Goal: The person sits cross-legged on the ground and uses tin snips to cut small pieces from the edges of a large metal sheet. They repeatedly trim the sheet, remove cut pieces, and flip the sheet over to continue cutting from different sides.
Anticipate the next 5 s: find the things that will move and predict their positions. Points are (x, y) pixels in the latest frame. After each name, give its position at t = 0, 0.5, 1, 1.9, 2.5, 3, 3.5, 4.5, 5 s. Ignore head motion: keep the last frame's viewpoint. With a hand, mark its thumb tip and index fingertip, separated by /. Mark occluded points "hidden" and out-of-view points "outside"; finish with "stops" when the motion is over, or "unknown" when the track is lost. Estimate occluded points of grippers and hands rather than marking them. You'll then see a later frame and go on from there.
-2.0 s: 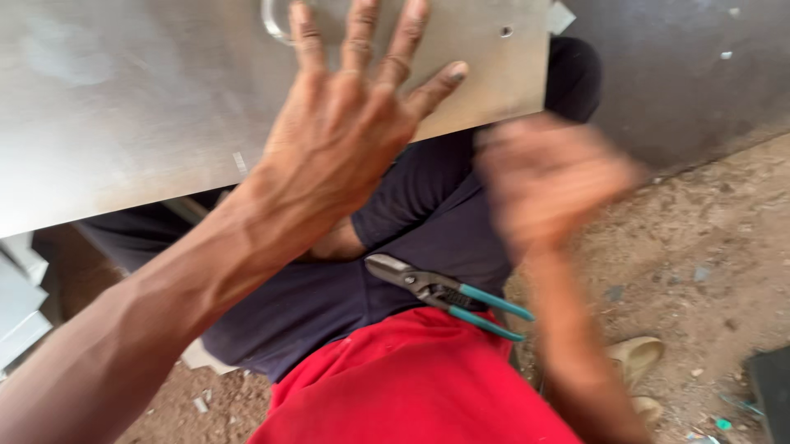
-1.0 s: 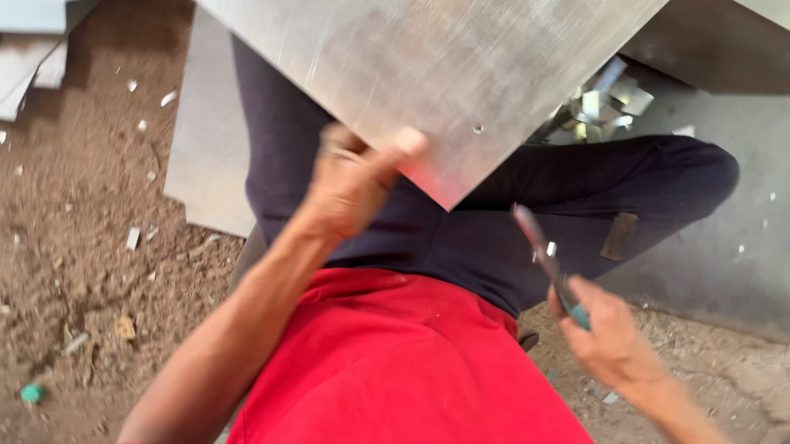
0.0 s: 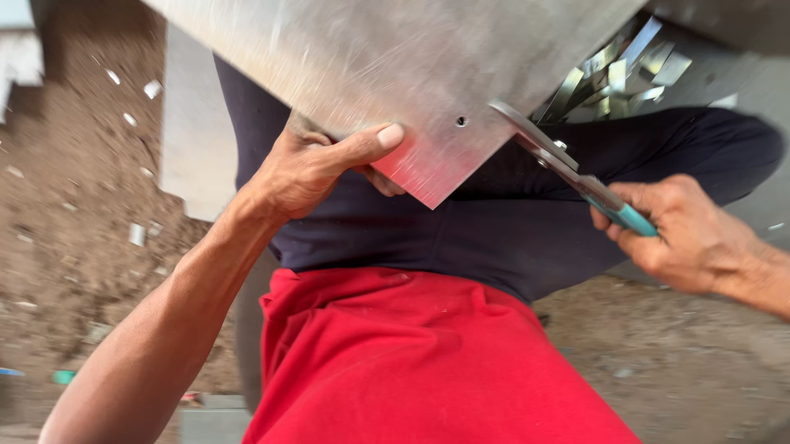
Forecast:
large metal sheet: (395, 62) (462, 22) (455, 40) (435, 18) outside outside outside outside outside
teal-handled tin snips: (574, 176) (546, 218) (555, 195) (575, 169) (591, 240) (650, 257) (636, 175) (622, 143) (603, 222)
left hand: (385, 136)/(397, 130) (564, 131)/(556, 130) (543, 135)/(537, 125) (527, 153)/(526, 153) (639, 143)/(685, 112) (562, 208)/(625, 184) (669, 97)/(656, 89) (673, 84)/(656, 69) (461, 65)/(448, 71)
right hand: (622, 234)/(613, 229) (481, 302)/(468, 239) (488, 262)/(475, 240) (495, 233)/(485, 215) (531, 289)/(525, 283) (554, 287)/(546, 278) (530, 224)/(522, 180) (526, 191)/(520, 190) (615, 288)/(588, 241)

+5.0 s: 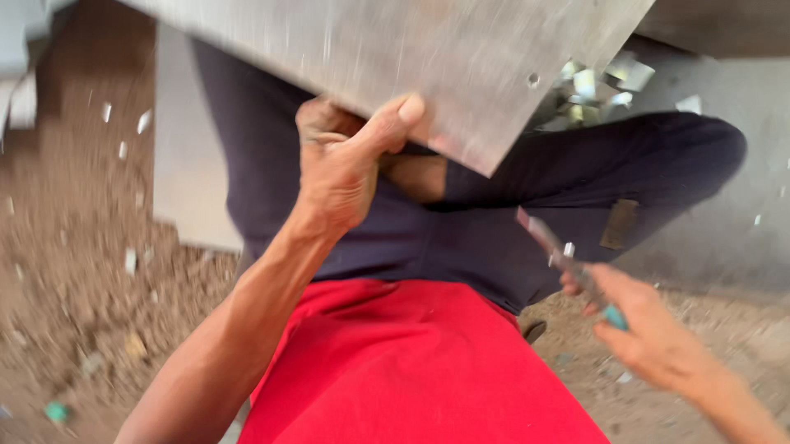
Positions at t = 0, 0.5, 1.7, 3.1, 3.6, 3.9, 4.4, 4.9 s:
large metal sheet: (426, 55) (381, 63) (377, 53) (515, 33) (440, 12) outside outside outside
teal-handled tin snips: (569, 266) (541, 190) (516, 178) (592, 206) (529, 284) (511, 263) (525, 214) (537, 171)
narrow metal offcut strip: hidden hidden (395, 142) (620, 152) (572, 157) (551, 160) hidden hidden
left hand: (426, 118)/(415, 121) (407, 145)/(360, 70) (412, 163)/(409, 133) (640, 118)/(640, 121) (549, 145)/(534, 139) (517, 182)/(521, 145) (395, 50)/(410, 63) (420, 42)/(450, 52)
right hand: (591, 327)/(565, 279) (599, 251)/(554, 212) (560, 236)/(543, 215) (546, 290)/(530, 268) (518, 333)/(502, 326) (500, 323)/(492, 317) (523, 287)/(504, 257) (552, 243)/(522, 207)

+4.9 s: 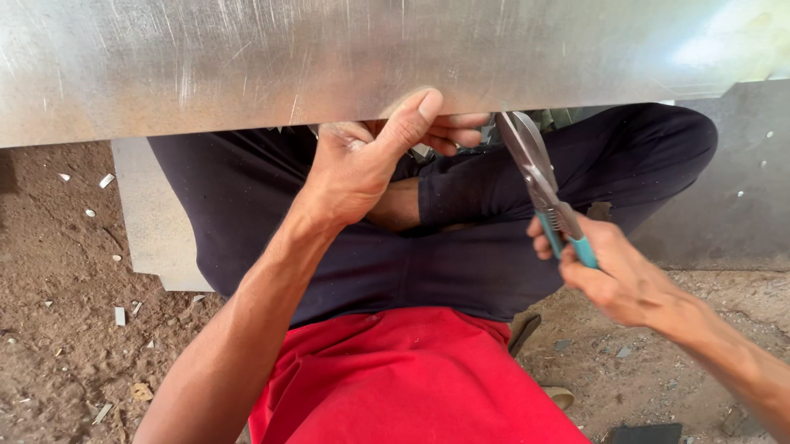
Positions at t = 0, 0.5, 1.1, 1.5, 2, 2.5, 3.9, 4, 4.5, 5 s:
large metal sheet: (370, 55) (368, 57) (359, 29) (358, 36) (331, 41) (293, 53) (259, 127) (269, 118) (173, 135) (151, 124)
teal-handled tin snips: (546, 197) (548, 171) (524, 184) (529, 172) (617, 231) (579, 194) (517, 117) (532, 110) (429, 174) (452, 161)
left hand: (424, 103)/(453, 101) (428, 103)/(435, 92) (556, 107)/(553, 97) (560, 112)/(553, 103) (607, 112)/(584, 110) outside (344, 129)/(363, 115) (346, 121)/(362, 103) (374, 109)/(385, 100) (356, 103)/(371, 90)
right hand: (567, 271)/(533, 233) (585, 234)/(573, 225) (482, 254)/(472, 230) (481, 233)/(478, 231) (581, 290)/(569, 279) (542, 260)/(537, 247) (566, 164)/(550, 150) (579, 151)/(570, 141) (407, 264)/(394, 239) (463, 217)/(472, 207)

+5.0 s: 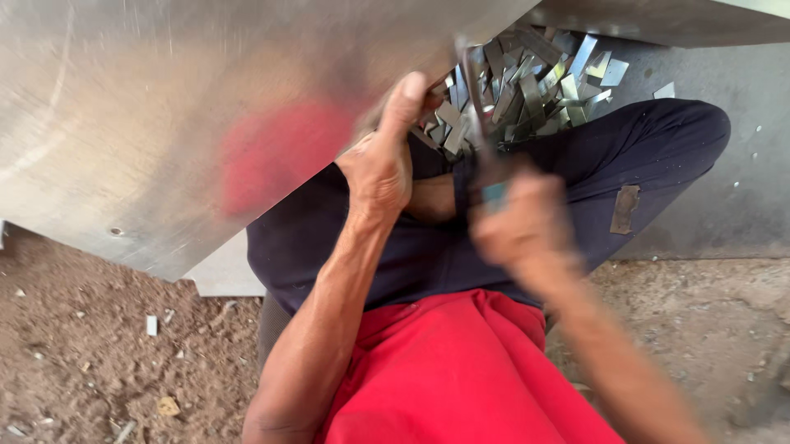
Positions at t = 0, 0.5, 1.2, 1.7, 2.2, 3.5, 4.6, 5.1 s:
large metal sheet: (210, 92) (203, 80) (207, 68) (338, 67) (534, 50) (608, 71) (437, 36) (411, 23)
teal-handled tin snips: (484, 142) (506, 281) (511, 269) stops
small dark notched marking gauge: (625, 208) (625, 208) (599, 206) (560, 205) (563, 207) (552, 205) (570, 157) (582, 93)
left hand: (415, 76)/(421, 66) (463, 67)/(444, 88) (238, 168)/(132, 164) (346, 170)/(346, 204) (548, 198)/(495, 218) (551, 229)/(495, 214) (480, 160)/(477, 197) (492, 125)/(473, 103)
right hand: (497, 194)/(505, 185) (542, 329)/(549, 321) (588, 216)/(618, 200) (559, 212)/(579, 190) (578, 216)/(594, 205) (568, 216)/(588, 201) (595, 171)/(604, 157) (611, 125)/(620, 119)

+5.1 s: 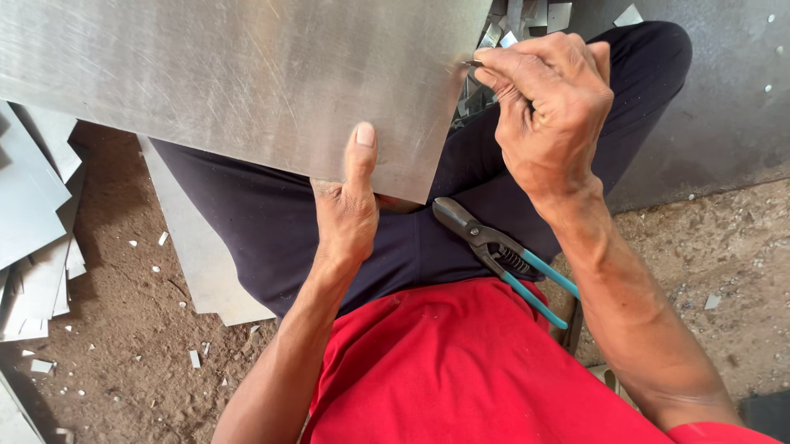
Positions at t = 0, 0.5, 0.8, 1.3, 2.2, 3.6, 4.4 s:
large metal sheet: (259, 74) (246, 50) (258, 51) (257, 69) (319, 54) (441, 57) (268, 97)
teal-handled tin snips: (494, 249) (494, 249) (494, 249) (494, 249) (502, 251) (531, 203) (422, 190)
small dark notched marking gauge: (472, 64) (448, 177) (465, 136) (495, 64) (518, 159) stops
left hand: (364, 130)/(365, 114) (375, 117)/(360, 99) (381, 119)/(375, 108) (382, 140)/(397, 141) (361, 147)/(362, 157) (566, 101)/(558, 105) (274, 202)/(283, 197)
right hand: (476, 89)/(478, 81) (480, 127)/(462, 121) (479, 143)/(465, 128) (498, 93)/(503, 74) (552, 312)/(563, 279) (547, 265)/(522, 247) (456, 250)/(420, 227)

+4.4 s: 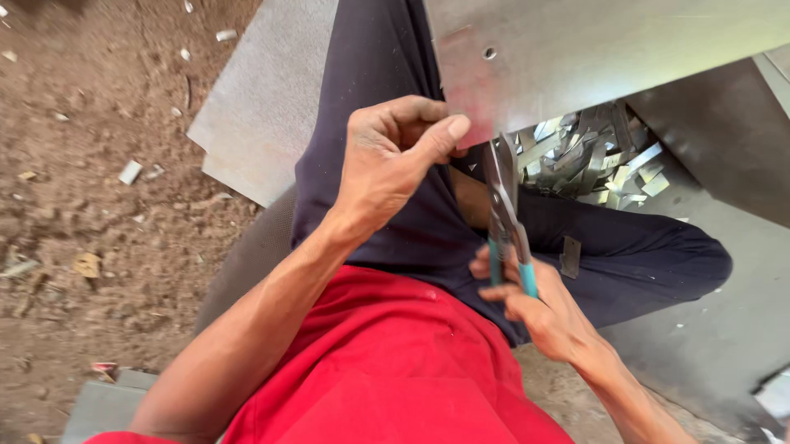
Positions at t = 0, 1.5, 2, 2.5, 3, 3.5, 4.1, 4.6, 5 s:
large metal sheet: (580, 49) (566, 18) (576, 13) (555, 6) outside outside (634, 72) (652, 119) (634, 112)
teal-handled tin snips: (507, 222) (508, 167) (511, 172) (545, 235) (479, 130) (493, 99) (582, 272) (599, 258) (594, 256)
rectangular metal offcut strip: hidden (474, 113) (446, 100) hidden hidden hidden hidden hidden hidden
left hand: (455, 126)/(456, 128) (469, 132)/(455, 157) (465, 127)/(455, 116) (488, 119)/(474, 145) (356, 56)/(372, 37) outside/(332, 20) (666, 202)/(648, 203) (655, 207)/(636, 207) (651, 202)/(633, 203)
right hand: (513, 297)/(484, 249) (511, 230)/(503, 218) (523, 243)/(519, 237) (544, 280)/(533, 267) (518, 203)/(484, 169) (547, 163)/(535, 157) (523, 320)/(514, 262) (530, 299)/(537, 249) (529, 297)/(534, 248)

